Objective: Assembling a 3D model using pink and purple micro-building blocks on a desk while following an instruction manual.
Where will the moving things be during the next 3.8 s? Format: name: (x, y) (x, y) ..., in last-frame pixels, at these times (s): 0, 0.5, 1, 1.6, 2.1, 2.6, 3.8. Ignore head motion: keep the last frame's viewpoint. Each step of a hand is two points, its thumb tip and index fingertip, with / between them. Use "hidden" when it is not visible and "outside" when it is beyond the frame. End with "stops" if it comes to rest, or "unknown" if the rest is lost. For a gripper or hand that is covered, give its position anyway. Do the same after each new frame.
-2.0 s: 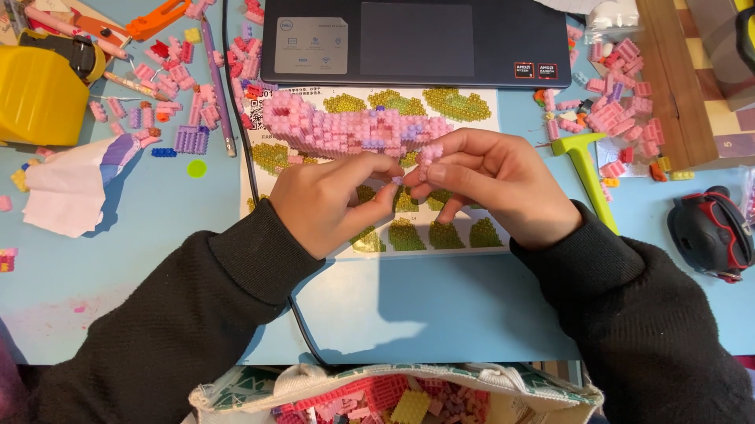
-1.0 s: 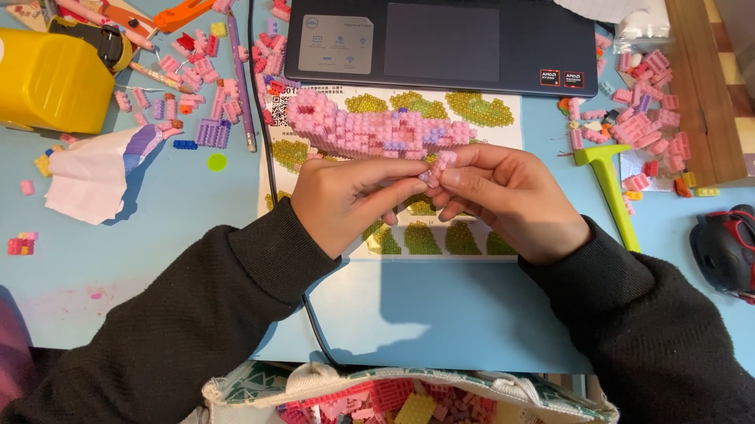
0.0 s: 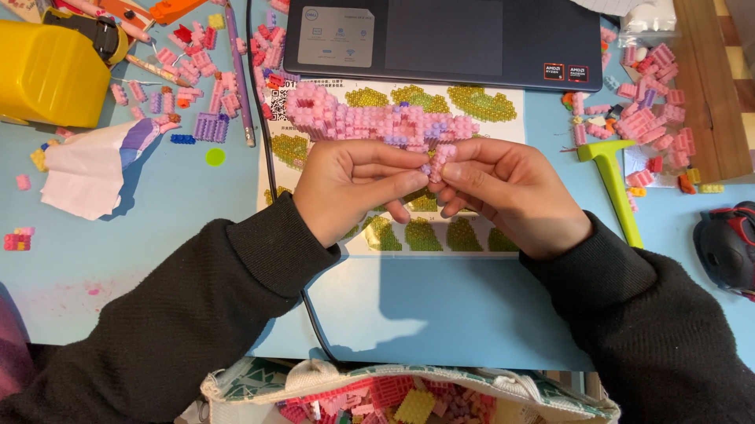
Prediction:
small pink and white block cluster: (441, 159) (440, 161) (436, 167) (435, 165) (477, 153) stops
left hand: (421, 184)/(426, 163) (421, 182)/(426, 172) (420, 185)/(423, 167) (422, 188)/(403, 151) (427, 213)/(427, 179) (415, 230)/(419, 189) (414, 222)/(409, 190)
right hand: (450, 172)/(436, 166) (446, 174)/(435, 171) (442, 179)/(432, 185) (438, 185)/(436, 180) (449, 208)/(444, 198) (448, 210)/(449, 210) (497, 177)/(501, 168)

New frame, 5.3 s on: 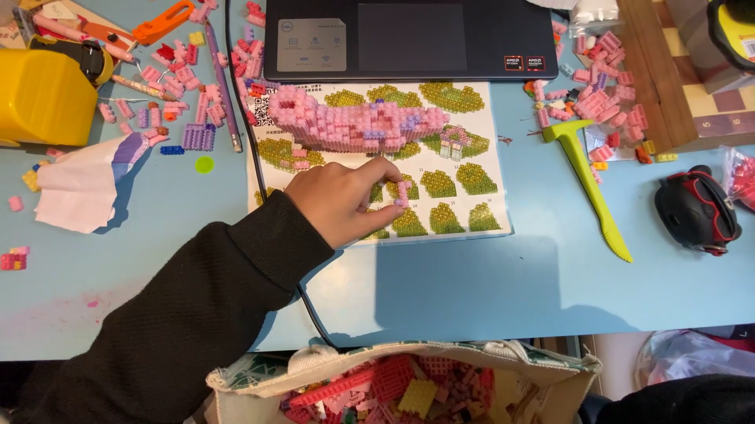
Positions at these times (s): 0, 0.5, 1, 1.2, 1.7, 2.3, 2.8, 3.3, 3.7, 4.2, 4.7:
left hand: (393, 208)/(393, 183) (391, 209)/(391, 185) (392, 209)/(388, 184) (392, 216)/(390, 188) (391, 213)/(390, 191) (393, 215)/(390, 192) (388, 216)/(389, 190) (370, 227)/(365, 163) (283, 185)/(275, 154) (297, 165)/(293, 152) (306, 169)/(301, 158)

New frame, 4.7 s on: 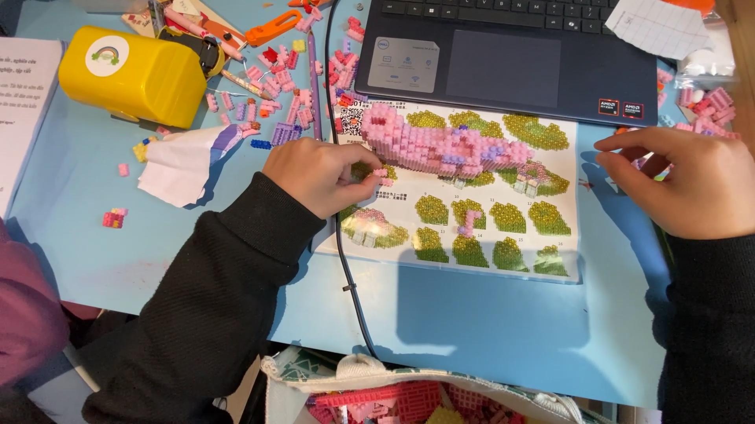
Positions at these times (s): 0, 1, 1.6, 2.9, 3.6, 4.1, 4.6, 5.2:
small pink brick: (380, 173) (490, 241) (479, 236) (487, 225) (411, 199) (373, 169) stops
left hand: (379, 176)/(375, 165) (482, 234)/(475, 238) (459, 246)/(467, 209) (462, 229)/(466, 210) (411, 196)/(385, 205) (373, 174)/(377, 160) (282, 110)/(277, 104) (265, 99)/(260, 91)
right hand: (609, 153)/(604, 149) (494, 252)/(493, 244) (498, 240)/(492, 231) (497, 232)/(496, 219) (509, 222)/(536, 243) (507, 230)/(508, 221) (513, 223)/(518, 221) (527, 212)/(527, 206)

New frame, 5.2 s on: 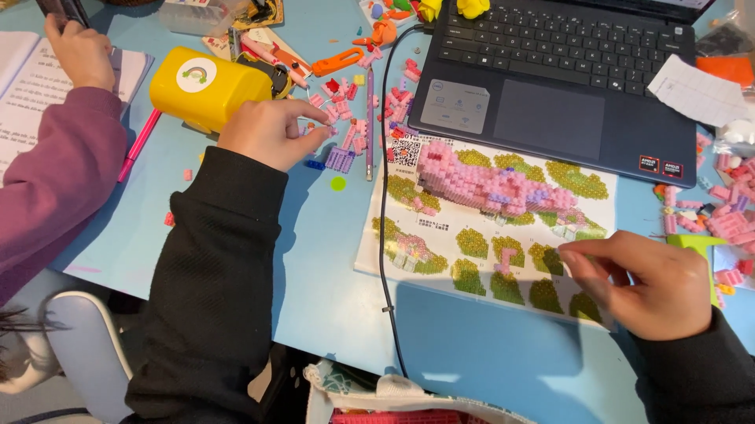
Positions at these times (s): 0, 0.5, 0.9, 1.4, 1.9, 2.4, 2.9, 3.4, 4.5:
canvas tote bag of blocks: (413, 402) (413, 402) outside outside outside stops
left hand: (326, 126)/(321, 118) (274, 246)/(285, 235) (346, 368)/(355, 359) outside outside outside outside outside outside
right hand: (570, 259)/(569, 253) (609, 392)/(590, 375) outside outside outside outside outside/(373, 404) outside outside

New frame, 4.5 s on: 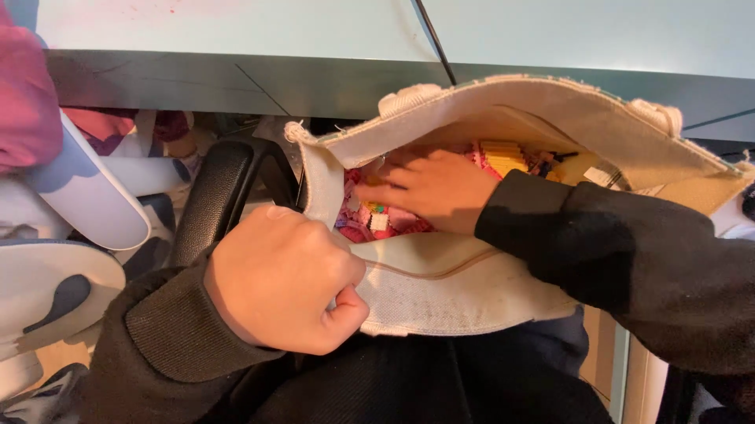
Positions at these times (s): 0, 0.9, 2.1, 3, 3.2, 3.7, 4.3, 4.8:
tiny light pink brick: hidden hidden (366, 228) (412, 253) (418, 245) (442, 161) outside outside
canvas tote bag of blocks: (495, 206) (499, 195) (495, 210) (482, 194) stops
left hand: (342, 291)/(311, 289) (318, 287)/(289, 293) (336, 296)/(328, 294) (395, 266)/(403, 242) (397, 262)/(406, 235) (430, 178)/(424, 161) outside outside
right hand: (404, 203)/(367, 193) (395, 198)/(390, 187) (373, 236)/(368, 223) (418, 276)/(422, 240) (420, 265)/(422, 228) (453, 175)/(460, 136) outside outside

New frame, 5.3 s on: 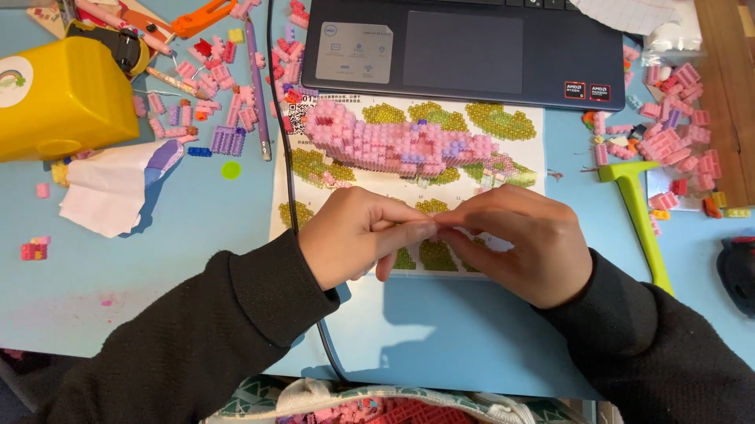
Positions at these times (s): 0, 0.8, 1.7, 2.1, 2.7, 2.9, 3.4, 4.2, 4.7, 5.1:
narrow pink and purple block piece: (434, 225) (431, 223) (430, 224) (429, 224) (427, 226) (426, 226) (427, 235) hidden hidden (402, 245)
left hand: (429, 227)/(445, 232) (420, 233)/(428, 215) (415, 233)/(423, 217) (417, 233)/(425, 216) (416, 235)/(422, 219) (416, 234)/(422, 221) (413, 267)/(426, 218) outside outside (385, 268)/(400, 247)
right hand: (444, 233)/(436, 221) (447, 225)/(440, 220) (450, 225)/(444, 232) (444, 225)/(439, 228) (445, 226)/(442, 231) (446, 230)/(444, 234) (441, 241)/(434, 226) outside outside (415, 243)/(417, 239)

